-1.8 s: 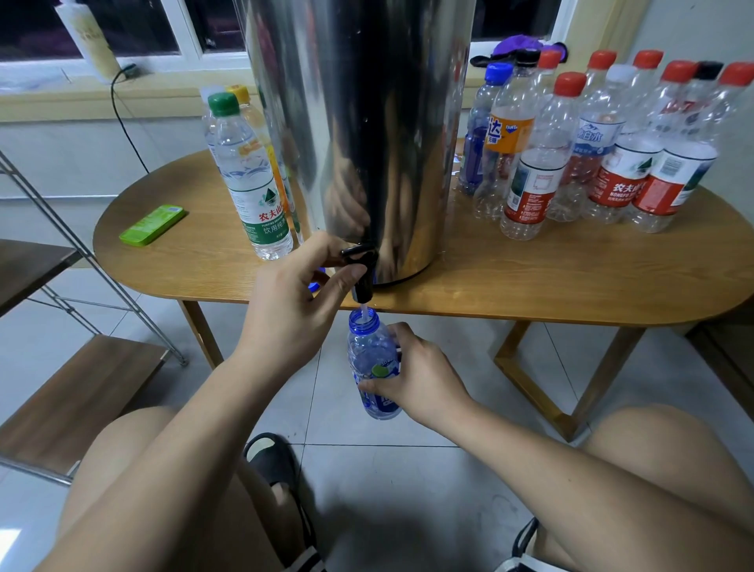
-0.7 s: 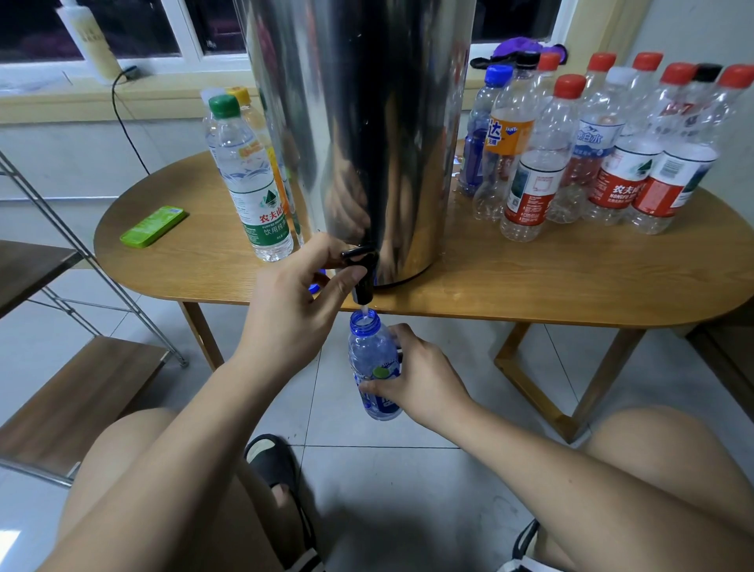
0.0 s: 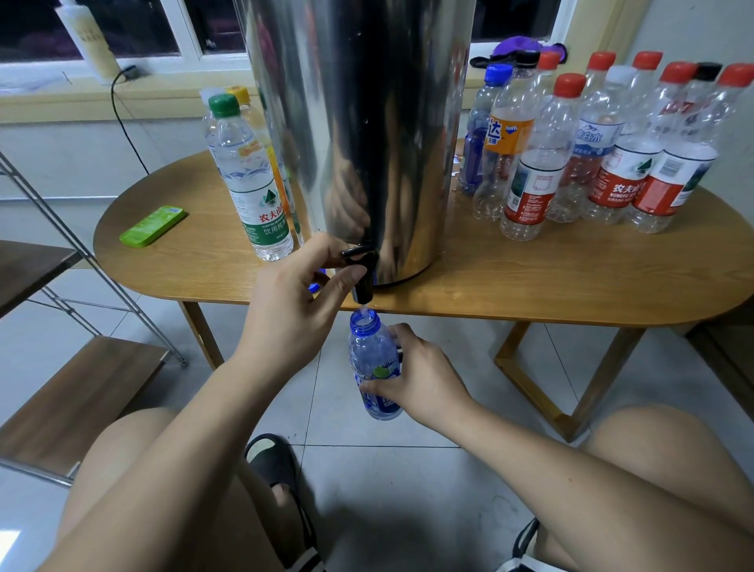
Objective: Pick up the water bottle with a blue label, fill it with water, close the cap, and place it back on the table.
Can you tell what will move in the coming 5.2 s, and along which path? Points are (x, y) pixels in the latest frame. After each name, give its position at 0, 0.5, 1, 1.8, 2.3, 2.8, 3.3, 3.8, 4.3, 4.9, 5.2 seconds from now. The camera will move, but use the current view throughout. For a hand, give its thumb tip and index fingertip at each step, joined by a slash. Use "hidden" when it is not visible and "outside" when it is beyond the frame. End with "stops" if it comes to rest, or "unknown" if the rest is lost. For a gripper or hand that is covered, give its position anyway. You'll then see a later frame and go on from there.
blue bottle cap: (313, 288) (313, 288) (313, 288) (313, 288) (313, 288) (313, 288) (313, 288) (313, 288) (304, 282) (339, 305) (339, 319)
left hand: (351, 271)/(351, 261) (352, 270)/(352, 259) (351, 272)/(351, 259) (351, 271)/(351, 259) (351, 271)/(353, 259) (351, 271)/(351, 262) (350, 272)/(352, 261) (345, 267)/(346, 255) (324, 293)/(307, 269) (349, 315)/(342, 291) (343, 329)/(350, 306)
right hand: (358, 385)/(382, 339) (358, 386)/(382, 340) (358, 386)/(382, 340) (358, 386)/(381, 338) (358, 385)/(381, 337) (360, 384)/(381, 339) (359, 384)/(382, 339) (359, 385)/(382, 340) (359, 387)/(380, 340) (363, 392)/(383, 341) (369, 401)/(389, 351)

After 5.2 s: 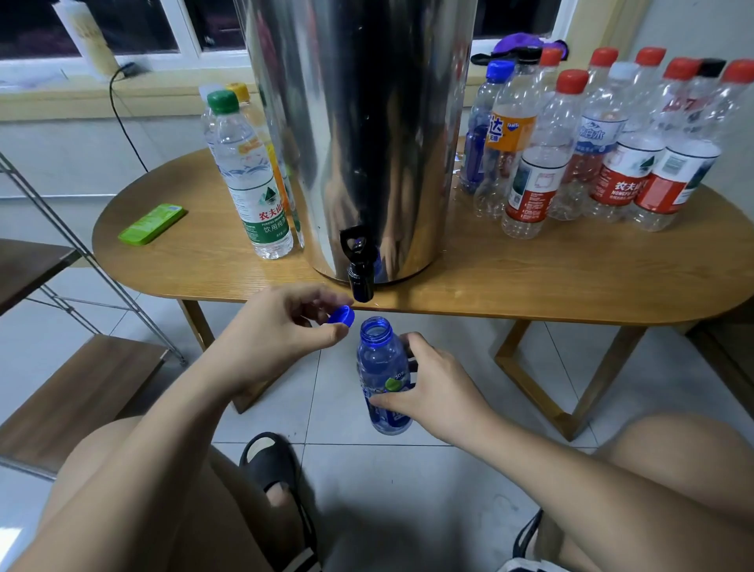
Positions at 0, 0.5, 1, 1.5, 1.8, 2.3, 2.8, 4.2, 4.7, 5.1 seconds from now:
blue-label plastic bottle: (384, 377) (380, 393) (381, 399) (379, 399) (376, 399) (384, 399) (386, 394) (407, 369) (405, 359) (326, 310)
blue bottle cap: (339, 317) (359, 331) (364, 351) (353, 364) (349, 359) (358, 359) (357, 356) (403, 307) (404, 299) (308, 245)
left hand: (344, 327)/(350, 305) (362, 351)/(337, 336) (383, 370)/(368, 344) (351, 384)/(374, 353) (376, 378)/(360, 340) (372, 380)/(376, 337) (362, 367)/(376, 342) (400, 390)/(381, 344) (417, 404)/(399, 348) (347, 355)/(328, 316)
right hand: (370, 400)/(389, 350) (370, 423)/(386, 369) (373, 424)/(386, 369) (371, 423)/(380, 364) (371, 425)/(379, 369) (375, 422)/(384, 368) (376, 421)/(386, 360) (396, 394)/(408, 336) (393, 388)/(404, 323) (408, 353)/(411, 323)

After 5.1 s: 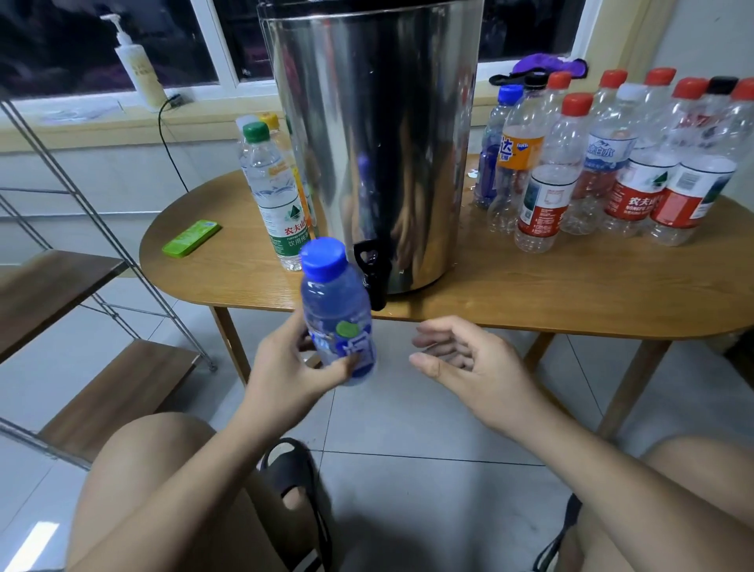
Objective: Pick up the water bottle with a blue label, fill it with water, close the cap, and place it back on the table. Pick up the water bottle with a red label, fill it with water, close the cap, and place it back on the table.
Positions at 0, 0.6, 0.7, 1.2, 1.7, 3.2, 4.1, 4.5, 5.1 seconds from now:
blue-label plastic bottle: (338, 315) (259, 230) (262, 226) (267, 209) stops
blue bottle cap: (323, 257) (232, 166) (238, 164) (244, 149) stops
red-label clear bottle: (551, 180) (551, 180) (551, 180) (551, 180) (552, 179) (421, 322) (410, 395) (400, 383) (404, 381)
red bottle cap: (577, 104) (577, 104) (577, 104) (577, 104) (576, 104) (414, 250) (367, 344) (352, 345) (352, 335)
left hand: (359, 359)/(343, 323) (283, 257)/(267, 239) (285, 253)/(268, 233) (285, 243)/(264, 224) (319, 300)/(308, 297) (350, 312)/(353, 310) (373, 354)/(377, 336) (378, 343)/(345, 359) (369, 344)/(365, 333)
right hand: (416, 359)/(420, 331) (431, 348)/(428, 334) (437, 343)/(433, 328) (518, 269)/(523, 260) (513, 231)/(564, 214) (405, 370)/(429, 326) (393, 413)/(401, 348) (391, 410)/(397, 346) (392, 406)/(402, 348)

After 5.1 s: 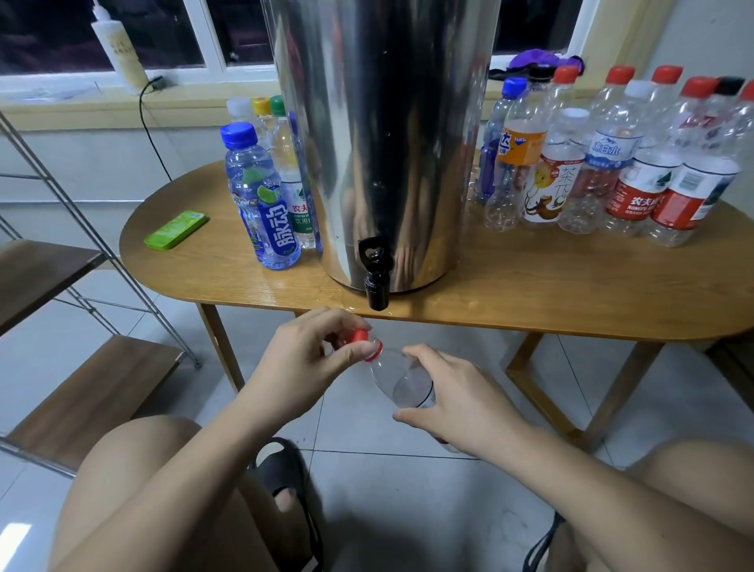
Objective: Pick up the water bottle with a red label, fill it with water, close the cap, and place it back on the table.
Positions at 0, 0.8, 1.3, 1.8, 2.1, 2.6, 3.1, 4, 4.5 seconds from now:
red-label clear bottle: (406, 383) (398, 379) (394, 371) (393, 377) (393, 377) (394, 378) (390, 374) stops
red bottle cap: (357, 337) (299, 286) hidden hidden hidden hidden hidden hidden hidden
left hand: (372, 346)/(366, 334) (314, 283)/(306, 269) (394, 279)/(390, 229) (373, 283)/(378, 265) stops
right hand: (394, 409)/(403, 349) (373, 392)/(399, 340) stops

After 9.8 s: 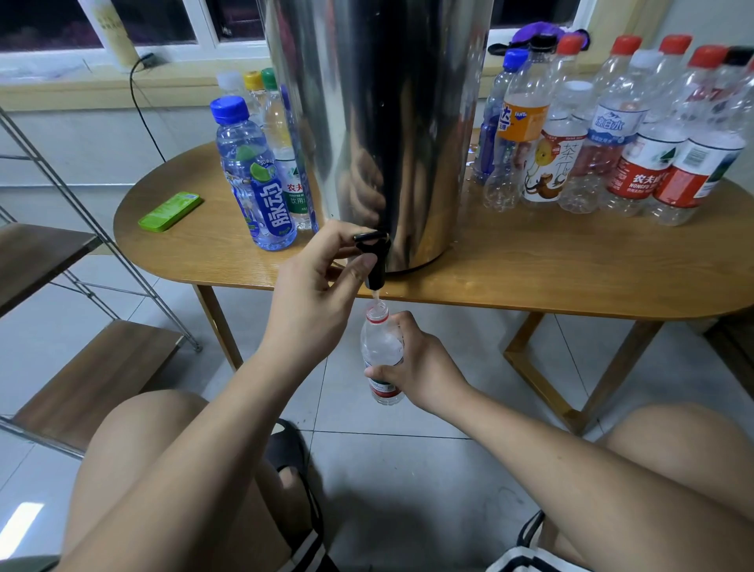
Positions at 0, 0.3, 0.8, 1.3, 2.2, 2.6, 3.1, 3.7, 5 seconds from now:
left hand: (365, 260)/(368, 246) (365, 259)/(368, 246) (365, 258)/(368, 246) (364, 259)/(367, 245) (366, 260)/(369, 246) (364, 259)/(368, 246) (364, 260)/(367, 246) (364, 259)/(367, 245) (338, 244)/(340, 221)

